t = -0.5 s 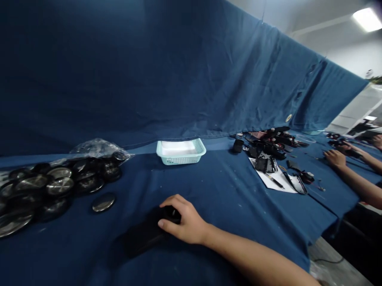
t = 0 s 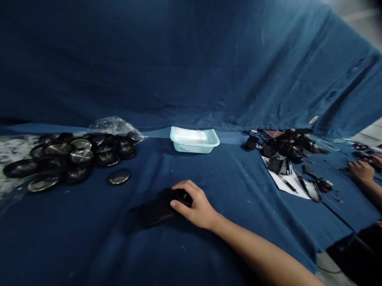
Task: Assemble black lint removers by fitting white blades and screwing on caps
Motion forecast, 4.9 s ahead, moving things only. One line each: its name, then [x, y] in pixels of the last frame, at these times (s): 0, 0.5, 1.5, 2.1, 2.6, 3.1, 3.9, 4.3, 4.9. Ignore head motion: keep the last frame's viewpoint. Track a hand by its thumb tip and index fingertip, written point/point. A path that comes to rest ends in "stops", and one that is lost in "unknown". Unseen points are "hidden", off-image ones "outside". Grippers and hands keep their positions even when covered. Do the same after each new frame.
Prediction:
black lint remover body: [164, 208] [162, 217] [150, 232] [150, 233] [147, 242] [149, 246] [170, 254] stops
black cap with metal mesh: hidden hidden hidden hidden hidden hidden [155, 191] [159, 197] [158, 195]
right hand: [173, 205]/[173, 190] [174, 208]/[172, 196] [172, 214]/[169, 202] [173, 217]/[169, 204] [171, 218]/[168, 206] [170, 215]/[168, 203] [230, 169]/[200, 164] [243, 165]/[212, 157] [255, 169]/[217, 160]

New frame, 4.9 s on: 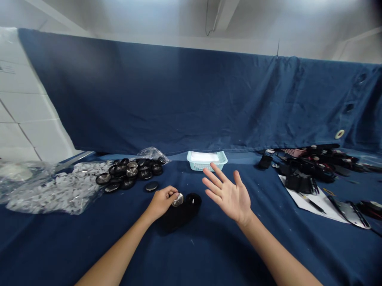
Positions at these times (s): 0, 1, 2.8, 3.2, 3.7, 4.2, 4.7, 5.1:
black lint remover body: [182, 213] [182, 213] [172, 208] [187, 217] [188, 225] [192, 226] [190, 223] [191, 214]
white plastic blade: hidden hidden [124, 157] [185, 187] [190, 200] [193, 194] [185, 199] [185, 195]
left hand: [179, 193]/[179, 195] [172, 182]/[174, 185] [190, 218]/[191, 194] [192, 214]/[186, 187] stops
right hand: [239, 170]/[212, 165] [200, 203]/[196, 190] [117, 159]/[113, 154] [183, 183]/[183, 178] [184, 192]/[187, 194] [192, 187]/[193, 190] [191, 197]/[187, 197] [194, 197]/[187, 193]

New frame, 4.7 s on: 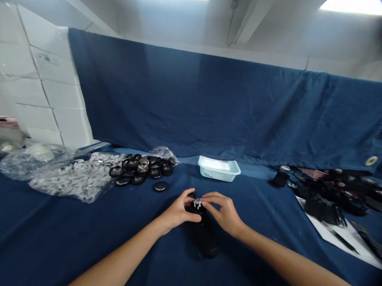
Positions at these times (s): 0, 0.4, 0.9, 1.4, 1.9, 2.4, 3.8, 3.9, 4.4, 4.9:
left hand: [200, 221]/[196, 189] [201, 220]/[196, 190] [202, 221]/[197, 191] [202, 224]/[197, 191] [202, 225]/[198, 191] [202, 224]/[198, 191] [202, 229]/[197, 193] [203, 229]/[197, 194] [199, 224]/[193, 190] [199, 225]/[192, 191]
right hand: [204, 203]/[200, 202] [206, 203]/[199, 198] [206, 208]/[200, 204] [203, 212]/[197, 209] [206, 205]/[197, 209] [198, 206]/[192, 208] [199, 213]/[189, 207] [198, 212]/[191, 206] [197, 210]/[191, 204] [196, 202]/[193, 203]

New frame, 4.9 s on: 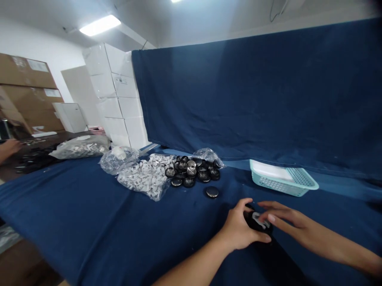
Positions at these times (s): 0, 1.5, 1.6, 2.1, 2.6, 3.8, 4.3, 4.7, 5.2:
left hand: [277, 249]/[253, 201] [274, 244]/[254, 203] [274, 244]/[254, 203] [273, 244]/[254, 203] [272, 241]/[254, 201] [271, 239]/[257, 200] [272, 240]/[258, 200] stops
right hand: [269, 219]/[259, 216] [268, 220]/[258, 220] [265, 218]/[257, 219] [270, 218]/[260, 220] [275, 217]/[260, 216] [277, 207]/[268, 217] [274, 212]/[265, 217] [277, 219]/[263, 220] [270, 228]/[258, 214]

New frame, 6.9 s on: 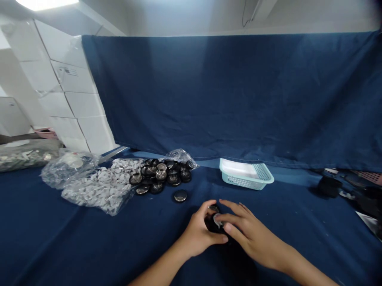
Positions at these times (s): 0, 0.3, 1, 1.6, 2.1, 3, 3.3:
black lint remover body: [230, 248] [231, 249] [234, 258] [230, 259] [226, 253] stops
white plastic blade: [218, 220] [220, 221] [224, 227] [223, 231] [227, 232] [221, 230] [218, 228]
left hand: [228, 245]/[218, 203] [229, 244]/[218, 203] [231, 253]/[222, 205] [232, 262]/[222, 207] [231, 266]/[221, 209] [229, 261]/[218, 208] [228, 260]/[218, 207]
right hand: [224, 227]/[214, 219] [225, 227]/[221, 220] [225, 234]/[218, 221] [228, 244]/[218, 226] [239, 238]/[231, 231] [230, 234]/[224, 230] [223, 240]/[215, 230]

